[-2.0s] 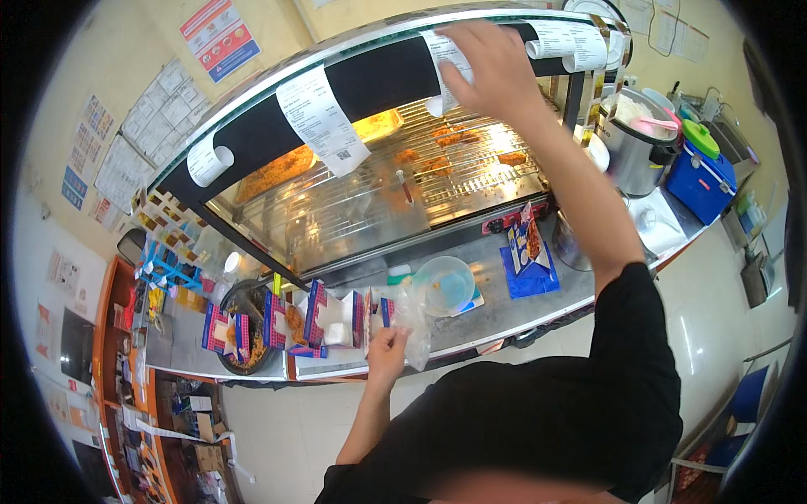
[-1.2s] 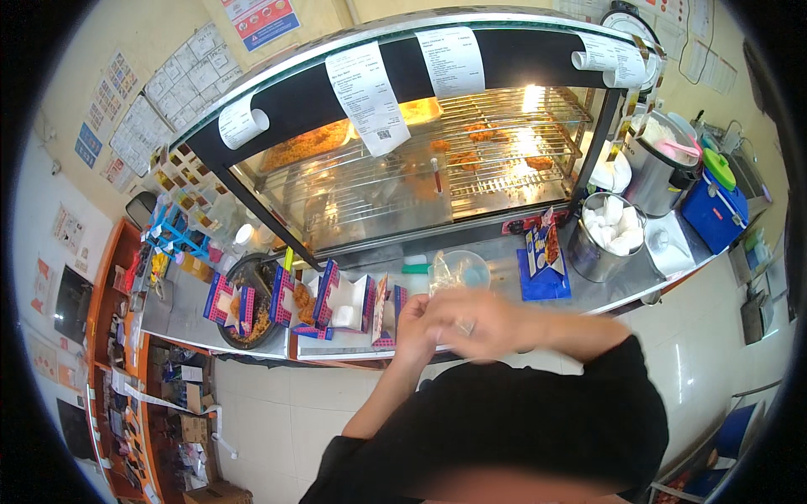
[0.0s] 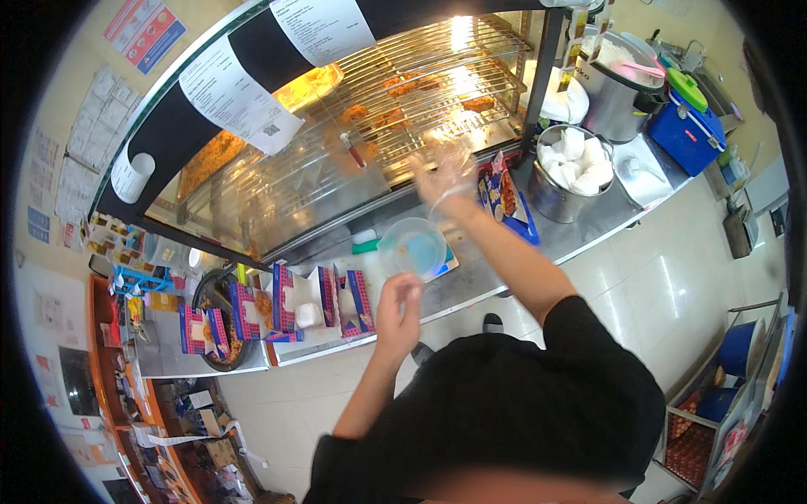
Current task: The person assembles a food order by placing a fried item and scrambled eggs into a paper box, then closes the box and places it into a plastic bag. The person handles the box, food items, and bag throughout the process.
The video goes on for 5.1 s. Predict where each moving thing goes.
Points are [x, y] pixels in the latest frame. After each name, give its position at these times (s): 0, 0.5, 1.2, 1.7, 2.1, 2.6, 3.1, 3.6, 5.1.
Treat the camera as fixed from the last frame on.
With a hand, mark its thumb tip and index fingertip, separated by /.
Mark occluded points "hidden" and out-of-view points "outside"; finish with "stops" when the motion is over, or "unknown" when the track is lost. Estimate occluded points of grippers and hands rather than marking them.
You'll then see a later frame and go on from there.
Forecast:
pink and blue paper meal box: [352, 302] [352, 308] [338, 306] [338, 312] [347, 309] [354, 313] [351, 313] [351, 311] [357, 301]
large fried chicken piece: [478, 103] [473, 108] [346, 276] [343, 310] [461, 132] [452, 119] stops
fried chicken piece: [390, 118] [390, 118] hidden hidden hidden [402, 142] [354, 305] [362, 292] [362, 292]
left hand: [413, 293]/[410, 285] [334, 341]/[345, 350] [328, 322]/[334, 317] [329, 321]/[337, 316] [343, 326]/[343, 325] [346, 333]/[348, 334] [347, 334]/[347, 333] [348, 336]/[348, 335] [312, 320]/[312, 330]
right hand: [411, 161]/[428, 139] [460, 114]/[468, 108] [349, 252]/[337, 269] [337, 308]/[341, 308] [451, 139]/[467, 132] [400, 144]/[403, 141] [366, 317]/[349, 302] [373, 250]/[373, 242] [300, 300]/[301, 283]

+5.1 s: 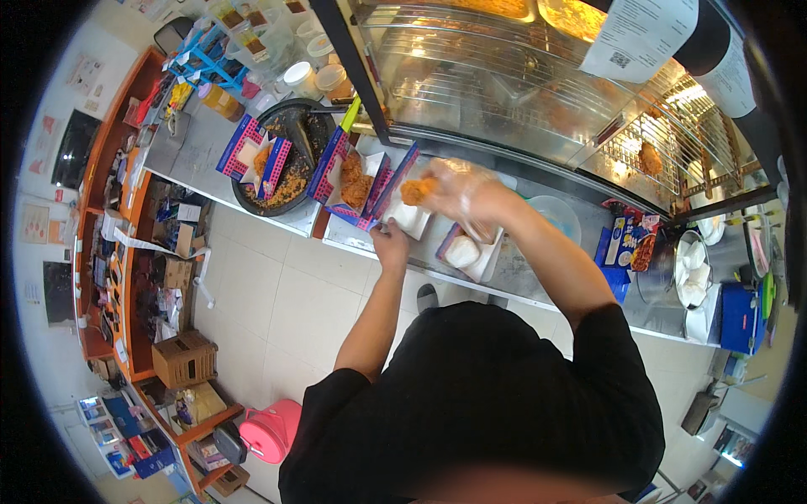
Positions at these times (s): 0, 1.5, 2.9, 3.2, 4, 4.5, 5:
pink and blue paper meal box: [469, 249] [469, 249] [469, 249] [475, 231] [469, 235] [462, 246] [454, 235]
pink and blue paper meal box: [402, 202] [435, 200] [435, 200] [435, 200] [432, 199] [416, 222] [338, 295]
fried chicken piece: [417, 190] [616, 178] [442, 199] [442, 199] [442, 199] [426, 228] [342, 300]
left hand: [390, 217]/[378, 225] [408, 243]/[409, 254] [520, 169]/[521, 185] [512, 196]/[504, 206] [409, 214]/[404, 224] [393, 254]/[393, 254] [320, 312]/[321, 305]
right hand: [429, 203]/[432, 183] [603, 175]/[610, 162] [579, 290]/[578, 270] [739, 146]/[740, 132] [487, 214]/[488, 205] [474, 225]/[471, 211] [475, 203]/[485, 195]

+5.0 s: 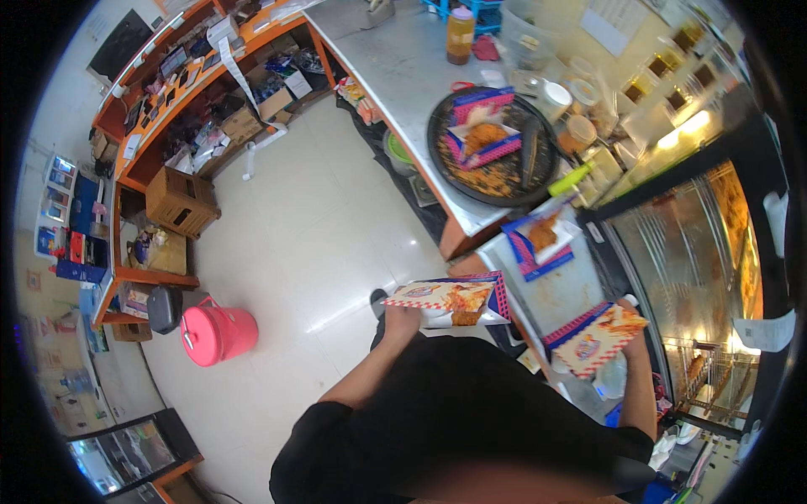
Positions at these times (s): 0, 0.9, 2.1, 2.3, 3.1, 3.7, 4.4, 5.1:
pink and blue paper meal box: [596, 339] [344, 69] [337, 16] stops
pink and blue paper meal box: [448, 301] [312, 77] outside stops
fried chicken piece: hidden [352, 67] [344, 17] stops
fried chicken piece: [465, 316] [312, 61] [335, 2] stops
white paper receipt: hidden [379, 93] [339, 21] [342, 40] [364, 38] [361, 37] [357, 30] [357, 30]
left hand: [410, 300]/[413, 293] [286, 83]/[289, 88] [335, 25]/[346, 19] [339, 44]/[349, 36] [356, 53]/[366, 42] [359, 51]/[368, 40] [335, 54]/[328, 44] [283, 96]/[272, 93]
right hand: [605, 319]/[613, 319] [368, 51]/[367, 51] [360, 20]/[379, 11] [362, 29]/[386, 14] [379, 27]/[400, 19] [376, 19]/[393, 14] [580, 81]/[586, 83] [579, 88]/[585, 87]

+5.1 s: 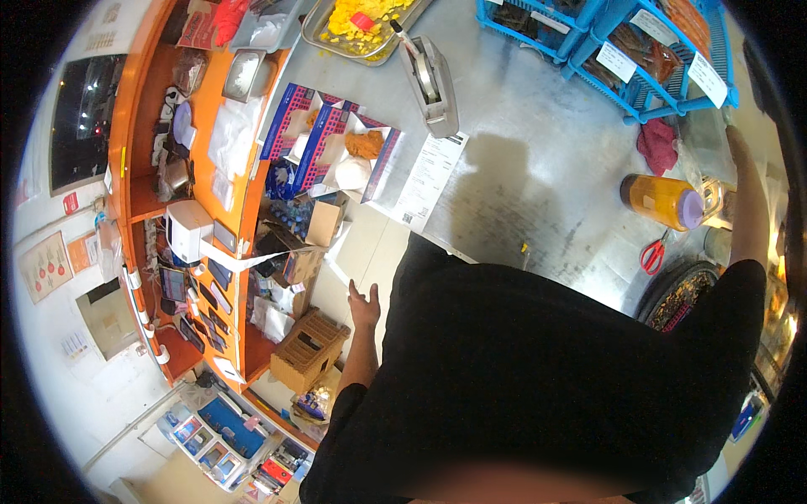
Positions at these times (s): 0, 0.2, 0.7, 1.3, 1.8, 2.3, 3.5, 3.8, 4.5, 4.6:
green sauce packet: hidden hidden hidden [661, 268] [362, 205] [348, 157] [334, 170] stops
green sauce packet: hidden hidden hidden hidden [255, 184] [301, 139] hidden hidden hidden hidden
orange-brown sauce packet: hidden hidden hidden hidden hidden hidden outside [355, 147] stops
left hand: [376, 286]/[349, 280] [371, 296]/[345, 292] [399, 313]/[382, 309] [433, 264]/[430, 232] [261, 191]/[257, 177] [299, 148]/[299, 138] [298, 170]/[293, 161] [310, 187]/[317, 182] [352, 280]/[345, 282] [354, 283]/[345, 284]
right hand: [723, 125]/[725, 117] [725, 123]/[728, 114] [729, 122]/[733, 115] [677, 238]/[692, 251] [370, 183]/[383, 177] [341, 175]/[344, 163] [522, 19]/[526, 12] [380, 137]/[387, 129] outside outside

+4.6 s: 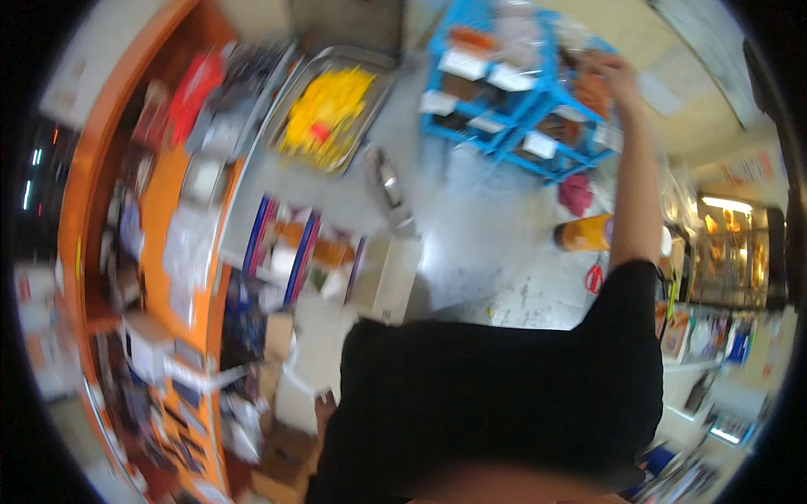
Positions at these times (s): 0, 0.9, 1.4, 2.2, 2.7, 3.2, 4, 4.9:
pink and blue paper meal box: [275, 242] [275, 242] [275, 242] [267, 236] [258, 238] [259, 238] [269, 239] [269, 239]
red scoop: [319, 131] [324, 126] [342, 150] [325, 128] [281, 230] [287, 232] [349, 111] [353, 160]
portion of scrambled egg: hidden hidden hidden [322, 133] [274, 237] [278, 229] stops
left hand: [329, 388]/[319, 391] [252, 193]/[258, 195] [309, 155]/[310, 169] [271, 215]/[281, 216] [262, 207]/[276, 211] [265, 209]/[279, 208] [298, 162]/[300, 171] [269, 164]/[272, 167]
right hand: [586, 59]/[586, 62] [345, 144]/[351, 139] [361, 161]/[366, 162] [342, 130]/[353, 129] [296, 252]/[298, 236] [304, 253]/[307, 238] [351, 133]/[358, 132] [368, 157]/[368, 154]

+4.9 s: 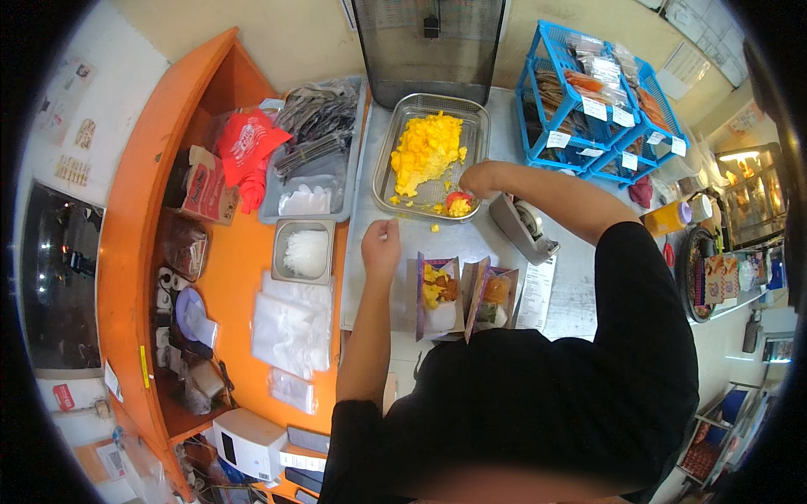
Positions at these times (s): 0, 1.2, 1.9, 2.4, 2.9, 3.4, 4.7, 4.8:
pink and blue paper meal box: [490, 300] [473, 298] [489, 297] [478, 300] [470, 301] [464, 297] [477, 284] [473, 280]
red scoop: [458, 202] [483, 286] [434, 184] stops
portion of scrambled egg: [459, 208] [480, 303] [480, 303] [480, 303] [480, 303] [480, 303] hidden hidden
left hand: [394, 219]/[393, 222] [451, 299]/[458, 292] [479, 371]/[479, 364] [515, 323]/[506, 324] [461, 320]/[428, 331] [459, 339]/[425, 331] [505, 299]/[484, 292] [503, 296]/[480, 283]
right hand: [478, 197]/[473, 193] [502, 309]/[501, 297] [544, 283]/[552, 296] [519, 261]/[518, 246] [472, 285]/[472, 246] [490, 247]/[478, 230] [483, 277]/[478, 250] [477, 274]/[474, 245]

